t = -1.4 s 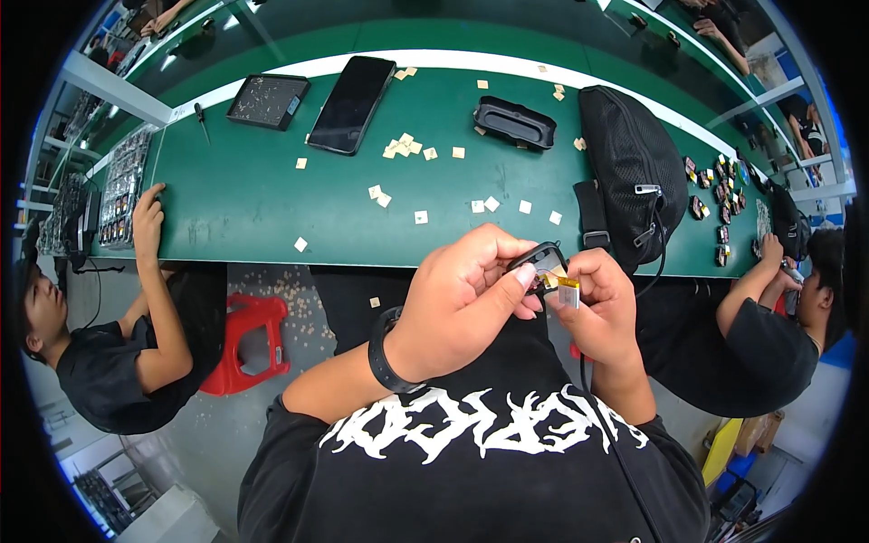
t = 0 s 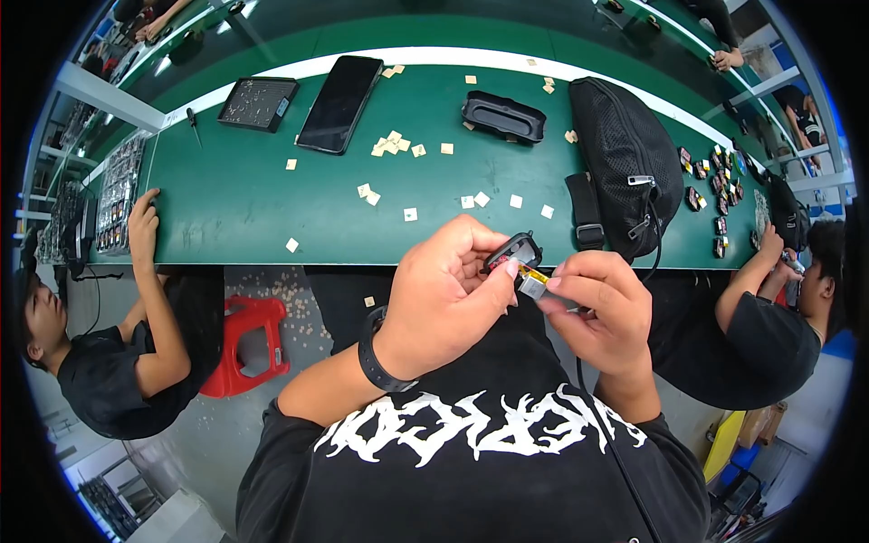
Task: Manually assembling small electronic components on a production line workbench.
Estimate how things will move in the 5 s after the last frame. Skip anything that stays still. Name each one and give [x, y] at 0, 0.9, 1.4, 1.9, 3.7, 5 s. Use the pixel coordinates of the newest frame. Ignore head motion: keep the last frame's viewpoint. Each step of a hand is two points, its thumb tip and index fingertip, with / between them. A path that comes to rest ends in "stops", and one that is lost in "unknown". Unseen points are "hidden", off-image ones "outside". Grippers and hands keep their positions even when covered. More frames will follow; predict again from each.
small black device housing with wired battery: [515, 257] [518, 262] [470, 280] [431, 310] hidden hidden
metal tweezers: [576, 310] hidden hidden [480, 350] [511, 191] [511, 191]
left hand: [513, 268]/[505, 250] [514, 283]/[517, 260] [458, 296]/[470, 275] [413, 334]/[429, 296] [288, 308]/[288, 306] [370, 266]/[364, 271]
right hand: [545, 299]/[554, 283] [530, 280]/[532, 265] [486, 292]/[506, 261] [474, 325]/[438, 302] [694, 319]/[694, 261] [530, 338]/[534, 343]

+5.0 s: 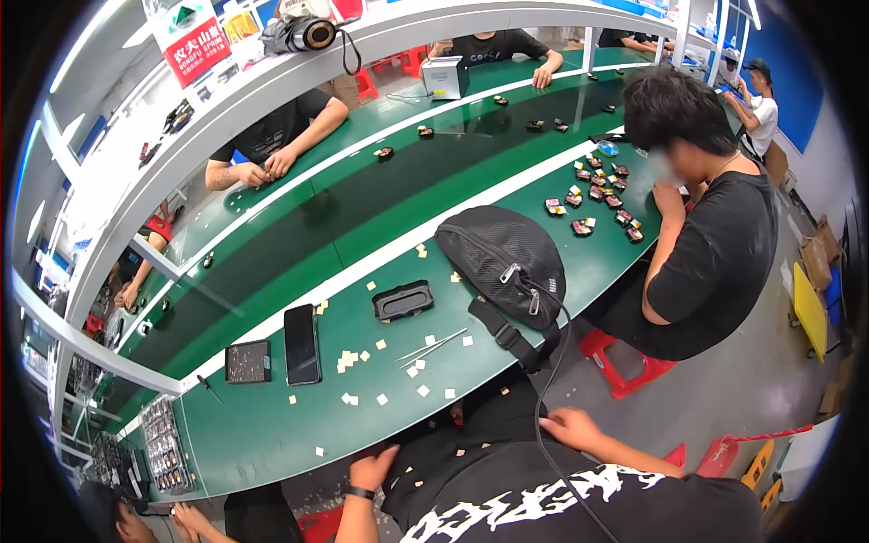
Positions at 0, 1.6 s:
left hand: [391, 447]/[390, 453] [376, 442]/[386, 404]
right hand: [541, 423]/[552, 423] [540, 401]/[533, 401]

